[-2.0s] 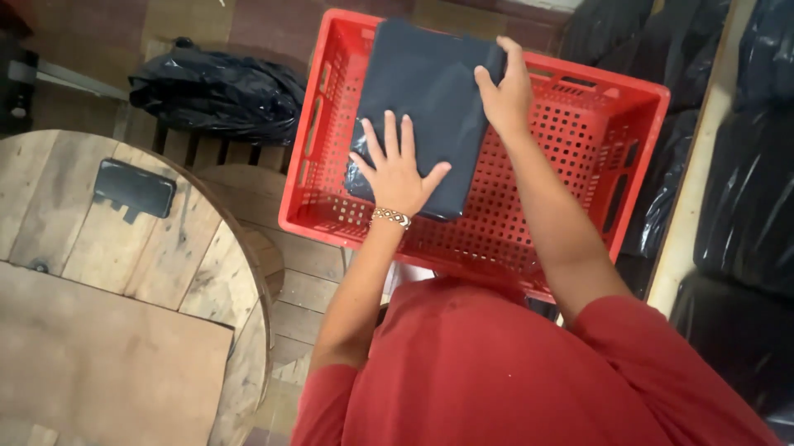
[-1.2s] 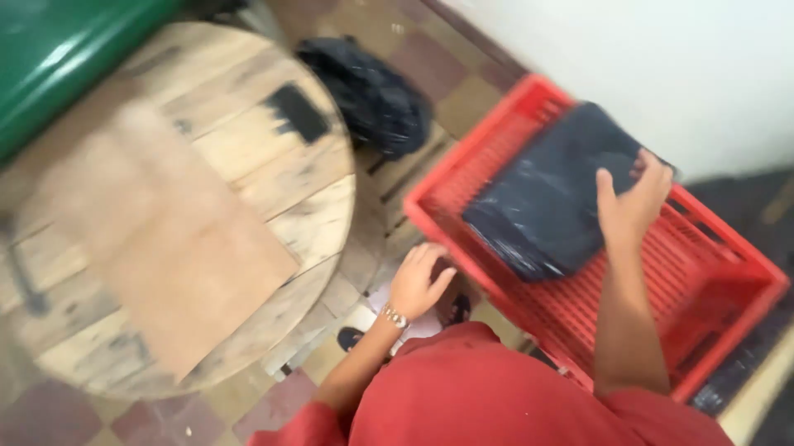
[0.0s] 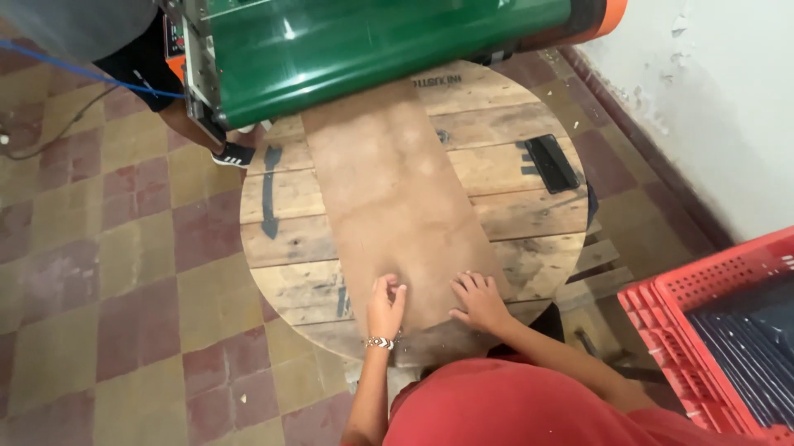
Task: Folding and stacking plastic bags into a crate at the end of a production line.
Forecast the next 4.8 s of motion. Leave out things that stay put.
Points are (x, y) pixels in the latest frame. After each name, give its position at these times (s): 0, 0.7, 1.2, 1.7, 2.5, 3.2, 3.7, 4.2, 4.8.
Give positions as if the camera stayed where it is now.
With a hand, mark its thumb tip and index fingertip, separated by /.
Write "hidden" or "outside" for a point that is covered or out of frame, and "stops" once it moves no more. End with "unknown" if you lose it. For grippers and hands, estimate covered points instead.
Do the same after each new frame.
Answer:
dark plastic bag: hidden hidden hidden hidden hidden (347, 58) (358, 106) (385, 261) (391, 216)
left hand: (403, 287)/(397, 281) (390, 270)/(387, 275) (390, 271)/(387, 276) (389, 273)/(386, 276) (372, 197)/(370, 203) (316, 109)/(335, 117) (343, 178)/(350, 177) (291, 394)/(280, 385) (316, 283)/(300, 294)
right hand: (451, 312)/(452, 284) (444, 268)/(446, 239) (444, 270)/(446, 239) (444, 271)/(446, 240) (428, 256)/(432, 229) (427, 252)/(434, 224) (432, 250)/(437, 232) (541, 265)/(528, 275) (516, 238)/(520, 239)

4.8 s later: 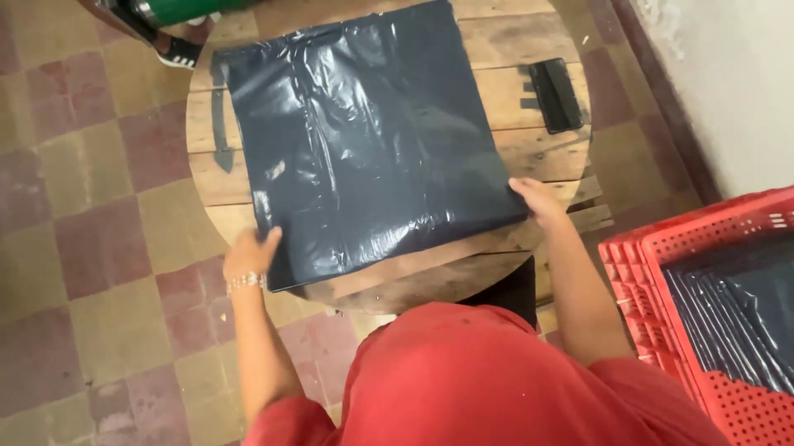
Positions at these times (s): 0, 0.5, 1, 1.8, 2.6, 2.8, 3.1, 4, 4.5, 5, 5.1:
dark plastic bag: (366, 146) (371, 148) (367, 158) (371, 147) (375, 145) (379, 167) (382, 174) (384, 152) (402, 159) (401, 180) (402, 178)
left hand: (279, 223)/(263, 233) (273, 270)/(272, 277) (328, 280)/(306, 277) (318, 152)/(291, 133) (267, 107)/(322, 109) (231, 140)/(274, 137) (251, 151)/(241, 153) (248, 120)/(239, 120) (300, 249)/(297, 243) (273, 182)/(287, 168) (273, 183)/(282, 173)
right hand: (505, 175)/(509, 176) (516, 188)/(521, 190) (470, 232)/(478, 207) (421, 104)/(427, 71) (417, 40)/(416, 44) (442, 113)/(445, 120) (432, 153)/(437, 120) (466, 50)/(473, 46) (516, 153)/(516, 170) (480, 113)/(466, 97) (482, 112)/(475, 105)

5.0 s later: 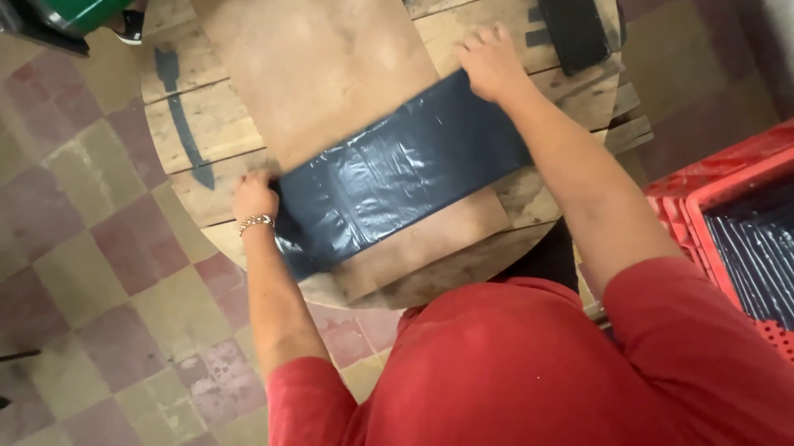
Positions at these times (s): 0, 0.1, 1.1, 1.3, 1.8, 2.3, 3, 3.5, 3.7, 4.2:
dark plastic bag: (395, 171) (395, 174) (399, 164) (401, 156) (407, 158) (441, 153) (417, 146) (547, 176) (725, 163) (755, 179)
left hand: (261, 195)/(272, 175) (261, 195)/(269, 180) (328, 219)/(291, 203) (372, 253)/(339, 216) (362, 280)/(356, 275) (371, 199)/(372, 210) (413, 157)/(395, 144) (625, 261)/(621, 243) outside outside
right hand: (477, 69)/(457, 52) (478, 68)/(468, 59) (446, 126)/(462, 89) (403, 212)/(401, 169) (397, 264)/(374, 229) (465, 220)/(457, 220) (516, 273)/(519, 267) (724, 274)/(745, 246) outside outside

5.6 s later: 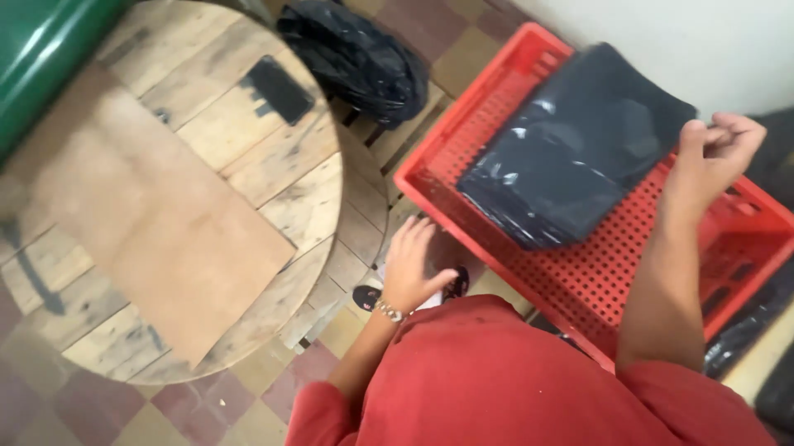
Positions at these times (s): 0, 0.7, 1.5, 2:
left hand: (459, 272)/(436, 226) (210, 329)/(186, 321) (174, 309)/(173, 316) (187, 303)/(184, 310)
right hand: (695, 125)/(713, 125) (232, 273)/(223, 248) (233, 278)/(220, 255) (236, 263)/(219, 241)

